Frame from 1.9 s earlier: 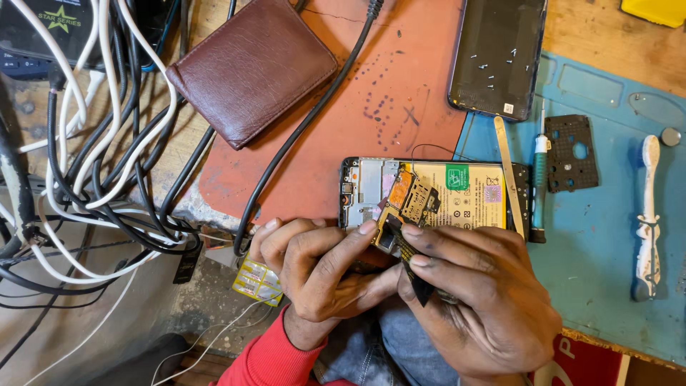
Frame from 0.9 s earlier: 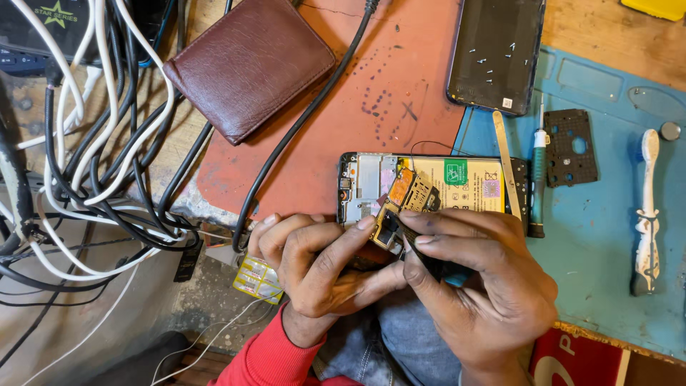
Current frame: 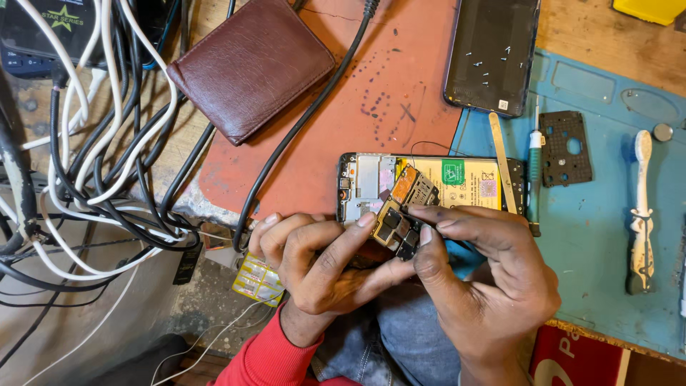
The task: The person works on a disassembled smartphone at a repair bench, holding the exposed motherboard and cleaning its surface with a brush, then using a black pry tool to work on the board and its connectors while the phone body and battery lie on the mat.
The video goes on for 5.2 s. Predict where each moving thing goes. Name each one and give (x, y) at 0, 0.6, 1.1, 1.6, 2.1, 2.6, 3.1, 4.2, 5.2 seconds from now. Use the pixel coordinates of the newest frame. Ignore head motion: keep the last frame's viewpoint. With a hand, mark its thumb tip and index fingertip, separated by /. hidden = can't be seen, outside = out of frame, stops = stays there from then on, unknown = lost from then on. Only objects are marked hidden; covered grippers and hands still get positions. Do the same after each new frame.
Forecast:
black pry tool with yellow print: (431, 227) (424, 225) (426, 223) (422, 229) (421, 235) (426, 236) (406, 260) (398, 255) (397, 242)
left hand: (416, 260)/(368, 221) (416, 258)/(369, 221) (416, 261)/(371, 221) (414, 260)/(370, 220) (411, 258)/(371, 219) (412, 258)/(370, 220) (407, 255)/(369, 218) stops
right hand: (427, 235)/(447, 228) (425, 234)/(448, 227) (429, 229)/(451, 220) (429, 233)/(450, 224) (420, 236)/(445, 231) (418, 240)/(445, 234) (391, 263)/(411, 253) (386, 264)/(403, 251) (393, 250)/(402, 237)

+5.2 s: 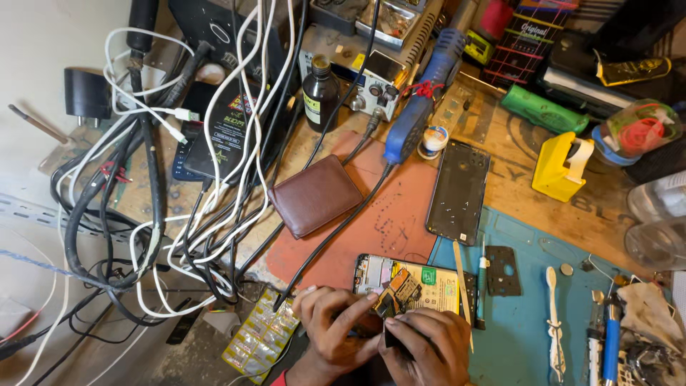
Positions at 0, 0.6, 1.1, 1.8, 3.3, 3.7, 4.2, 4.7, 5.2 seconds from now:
black pry tool with yellow print: (388, 322) (390, 321) (389, 328) (390, 336) (388, 331) (388, 332) (389, 332) stops
left hand: (394, 332)/(372, 294) (394, 330)/(376, 294) (388, 329)/(372, 304) (387, 329)/(367, 305) (387, 335)/(370, 306) stops
right hand: (384, 328)/(392, 318) (387, 328)/(396, 319) (382, 348)/(392, 332) (379, 344)/(393, 334) (380, 344)/(390, 329) (380, 347)/(391, 331) stops

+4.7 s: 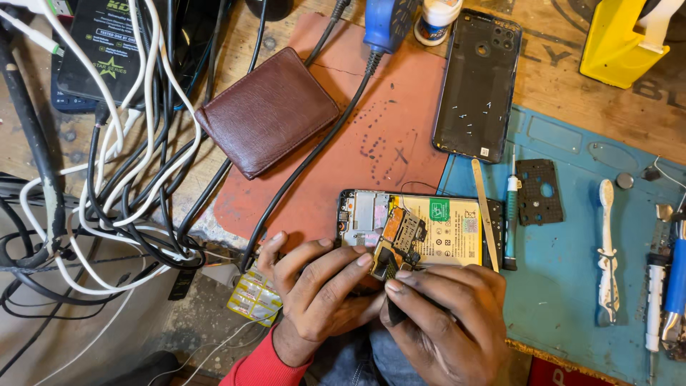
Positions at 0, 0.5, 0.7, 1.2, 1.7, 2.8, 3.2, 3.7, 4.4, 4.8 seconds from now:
phone motherboard: (398, 244) (397, 245) (396, 248) (398, 247) (393, 238) (419, 216) (432, 214) (451, 214) (407, 236) (404, 248)
black pry tool with yellow print: (391, 287) (391, 290) (402, 309) (465, 268) (471, 266) (474, 228) (482, 235) (513, 245) (486, 247) (470, 249)
left hand: (390, 281)/(366, 256) (388, 282)/(366, 260) (396, 283)/(366, 262) (410, 289)/(364, 255) (403, 288)/(349, 238) (410, 258)/(350, 213) (413, 261)/(352, 215) (416, 267)/(356, 218) (427, 279)/(370, 230) (416, 282)/(376, 229)
right hand: (382, 303)/(392, 283) (382, 306)/(395, 288) (386, 304)/(402, 292) (463, 276)/(479, 259) (483, 267)/(500, 245) (443, 235)/(467, 214) (453, 230)/(478, 212) (467, 232)/(489, 206) (445, 233)/(448, 199) (461, 249)/(479, 231)

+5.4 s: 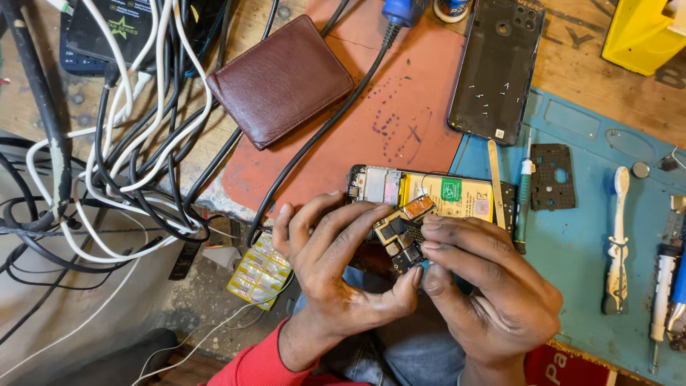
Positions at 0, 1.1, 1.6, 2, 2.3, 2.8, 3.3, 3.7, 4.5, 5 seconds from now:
black pry tool with yellow print: hidden (462, 232) (441, 242) (422, 251) (415, 246) (412, 244) (411, 244) (410, 245) stops
left hand: (419, 265)/(384, 208) (424, 272)/(385, 211) (425, 270)/(386, 211) (430, 275)/(388, 212) (426, 272)/(388, 215) (423, 268)/(388, 218) (423, 267)/(388, 218) (423, 269)/(389, 218) stops
right hand: (423, 254)/(437, 239) (459, 241)/(491, 219) (442, 246)/(456, 236) (436, 267)/(446, 247) (429, 271)/(436, 252) (422, 278)/(434, 259) (422, 274)/(433, 257) (424, 272)/(435, 256) stops

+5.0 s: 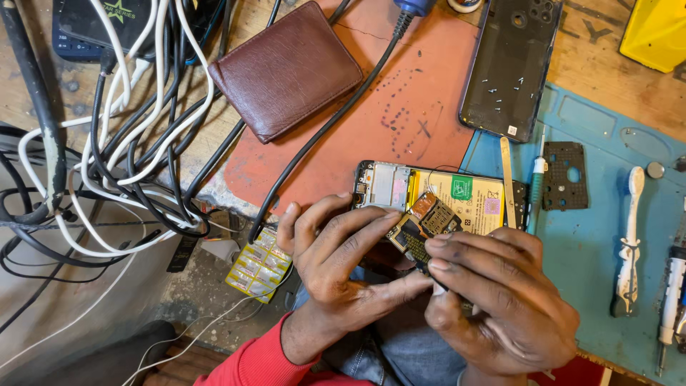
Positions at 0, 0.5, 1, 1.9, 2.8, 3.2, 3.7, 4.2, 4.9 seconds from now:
black pry tool with yellow print: (414, 248) (414, 242) (414, 242) hidden (471, 212) stops
white toothbrush: (630, 241) (630, 241) (630, 241) (630, 241) (627, 239) (544, 267) (477, 238) (457, 258) (472, 246)
right hand: (435, 276)/(447, 255) (430, 273)/(439, 257) (430, 275)/(441, 257) (470, 256)/(489, 239) (603, 258)/(646, 248) (542, 270)/(565, 244) (469, 247)/(487, 234) (462, 250)/(483, 235) (461, 256)/(481, 242)

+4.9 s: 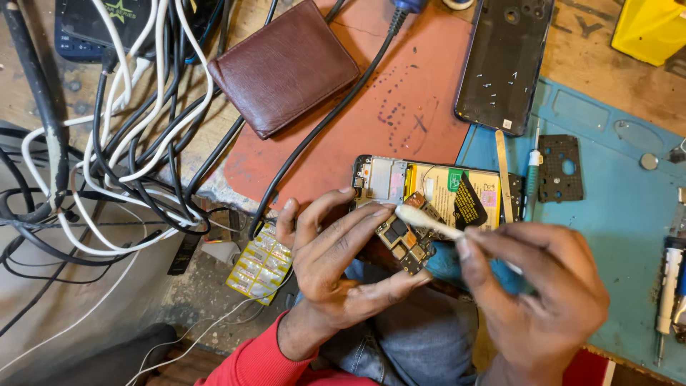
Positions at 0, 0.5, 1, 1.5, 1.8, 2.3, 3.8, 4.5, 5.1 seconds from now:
phone motherboard: (412, 233) (410, 229) (408, 234) (404, 235) (404, 233) (406, 230) (419, 221) (428, 207) (426, 205)
black pry tool with yellow print: (468, 204) (468, 204) (468, 204) (468, 204) (468, 204) (468, 204) (464, 199) (504, 251) (422, 241)
white toothbrush: (469, 238) (458, 250) (461, 266) (456, 259) (497, 264) (569, 230) (611, 214) stops
left hand: (425, 270)/(385, 207) (425, 267)/(384, 208) (421, 272)/(380, 213) (421, 275)/(379, 219) (421, 274)/(379, 218) (419, 277)/(379, 220) (434, 260)/(385, 209) (450, 242)/(394, 199) (431, 250)/(395, 204)
right hand: (459, 250)/(479, 235) (458, 251)/(481, 236) (456, 267)/(476, 250) (457, 264)/(478, 248) (492, 269)/(509, 254) (565, 254)/(579, 240) (456, 261)/(476, 216) (501, 252)/(523, 237) (426, 270)/(436, 248)

